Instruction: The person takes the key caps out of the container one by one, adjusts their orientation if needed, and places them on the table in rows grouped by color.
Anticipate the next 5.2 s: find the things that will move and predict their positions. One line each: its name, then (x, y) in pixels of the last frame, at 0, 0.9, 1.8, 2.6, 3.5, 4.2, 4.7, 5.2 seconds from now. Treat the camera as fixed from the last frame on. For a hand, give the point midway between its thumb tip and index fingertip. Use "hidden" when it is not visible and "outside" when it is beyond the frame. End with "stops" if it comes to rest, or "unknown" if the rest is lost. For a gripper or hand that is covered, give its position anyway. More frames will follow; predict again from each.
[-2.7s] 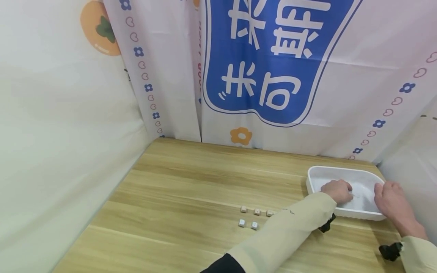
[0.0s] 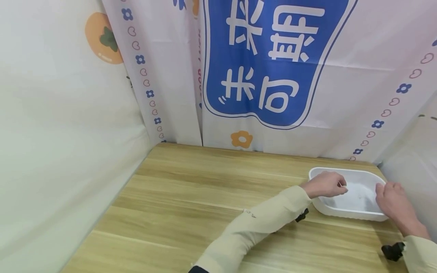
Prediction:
white keycap: (343, 187) (322, 182) (308, 186) (302, 200) (291, 217) (288, 226) (286, 227) (285, 228)
left hand: (340, 189) (318, 184) (303, 188) (298, 201) (286, 217) (283, 227) (280, 228) (278, 229)

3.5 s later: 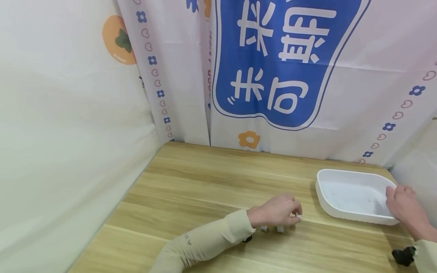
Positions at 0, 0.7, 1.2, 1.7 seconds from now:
white keycap: (299, 217) (296, 226) (294, 227) (292, 228)
left hand: (294, 217) (290, 227) (288, 228) (286, 229)

